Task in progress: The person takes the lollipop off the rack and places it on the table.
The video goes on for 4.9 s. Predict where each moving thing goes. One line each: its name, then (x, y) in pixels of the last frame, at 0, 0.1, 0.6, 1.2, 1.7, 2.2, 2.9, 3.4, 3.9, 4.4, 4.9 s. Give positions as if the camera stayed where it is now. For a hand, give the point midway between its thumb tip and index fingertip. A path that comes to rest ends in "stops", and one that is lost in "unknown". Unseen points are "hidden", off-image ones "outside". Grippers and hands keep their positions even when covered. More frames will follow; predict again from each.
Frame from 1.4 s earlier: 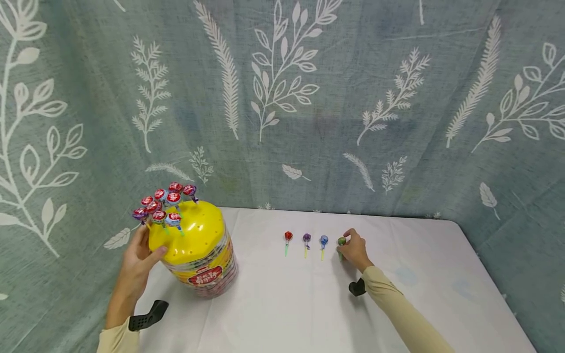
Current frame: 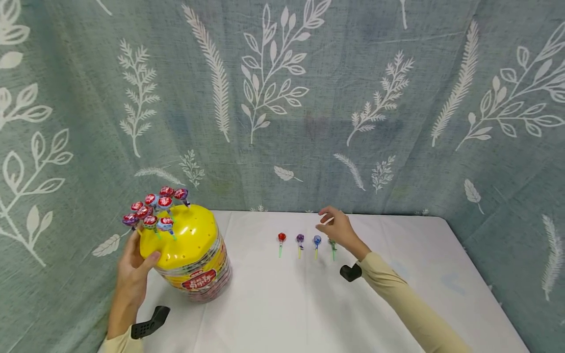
purple lollipop: (181, 195) (181, 195) (181, 195) (181, 195) (181, 195) (181, 195) (182, 193) (196, 182) (225, 182) (250, 183) (280, 184)
right hand: (306, 220) (301, 217) (277, 208) (247, 198) (218, 193) (183, 192) (173, 194) (188, 184) (217, 185) (240, 185) (271, 187)

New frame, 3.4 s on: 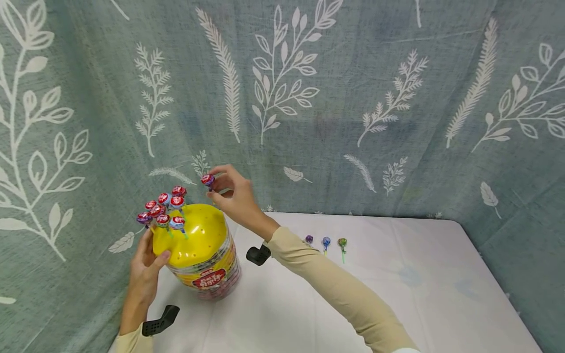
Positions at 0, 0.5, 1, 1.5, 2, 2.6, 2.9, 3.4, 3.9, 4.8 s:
purple lollipop: (207, 181) (236, 182) (261, 184) (292, 185) (316, 195) (338, 205) (343, 212) (351, 222) (357, 233) (356, 242)
right hand: (200, 184) (227, 185) (250, 186) (280, 188) (302, 197) (325, 208) (331, 214) (340, 224) (347, 236) (348, 245)

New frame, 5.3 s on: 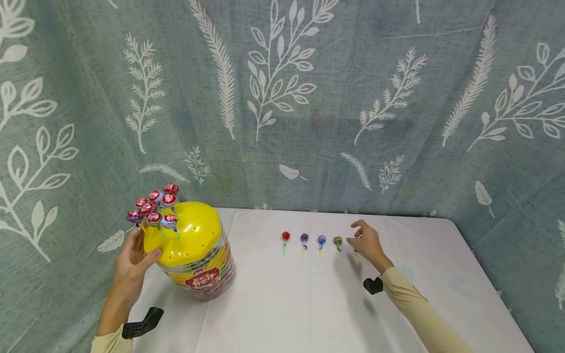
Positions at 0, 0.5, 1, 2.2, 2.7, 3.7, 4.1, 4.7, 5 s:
light blue lollipop: (169, 222) (169, 222) (169, 222) (169, 222) (169, 222) (177, 213) (204, 209) (245, 211) (261, 213)
right hand: (338, 232) (318, 220) (286, 211) (205, 219) (167, 224) (170, 216) (197, 213) (237, 215) (251, 217)

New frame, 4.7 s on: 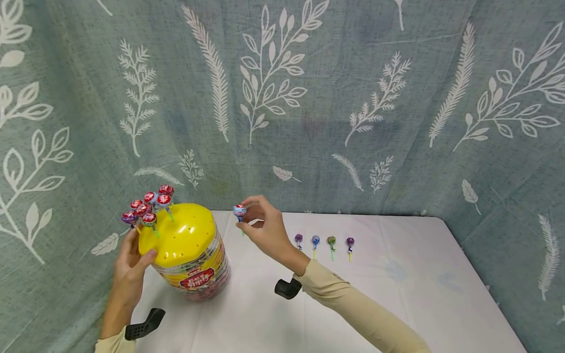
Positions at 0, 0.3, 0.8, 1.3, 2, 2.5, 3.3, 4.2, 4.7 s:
light blue lollipop: (239, 212) (254, 213) (279, 215) (303, 216) (340, 224) (352, 229) (358, 235) (360, 241) (358, 243)
right hand: (230, 214) (244, 216) (269, 218) (292, 220) (328, 228) (341, 232) (349, 238) (351, 244) (351, 236)

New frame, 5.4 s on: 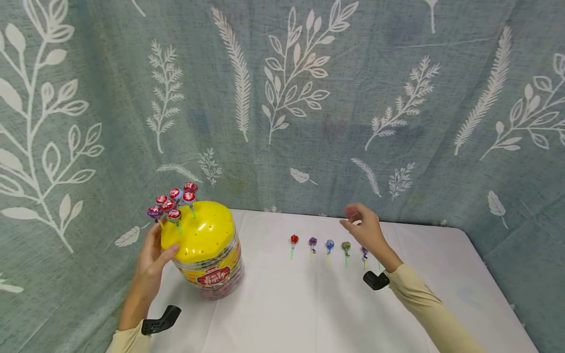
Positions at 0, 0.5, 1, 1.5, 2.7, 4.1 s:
blue lollipop with red top: (189, 198) (189, 198) (189, 198) (189, 198) (189, 198) (208, 187)
right hand: (331, 215) (297, 208) (270, 203) (245, 202) (181, 201) (198, 192)

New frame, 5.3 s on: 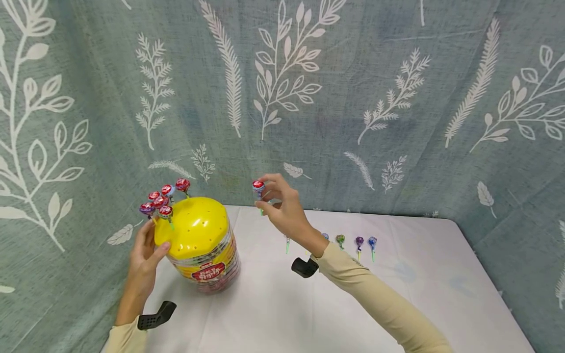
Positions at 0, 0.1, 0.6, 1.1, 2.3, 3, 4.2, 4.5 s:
blue lollipop with red top: (258, 186) (263, 187) (288, 190) (317, 195) (365, 219) (381, 230) (386, 242) (385, 243)
right hand: (247, 192) (252, 192) (276, 195) (304, 200) (352, 224) (367, 233) (374, 244) (373, 243)

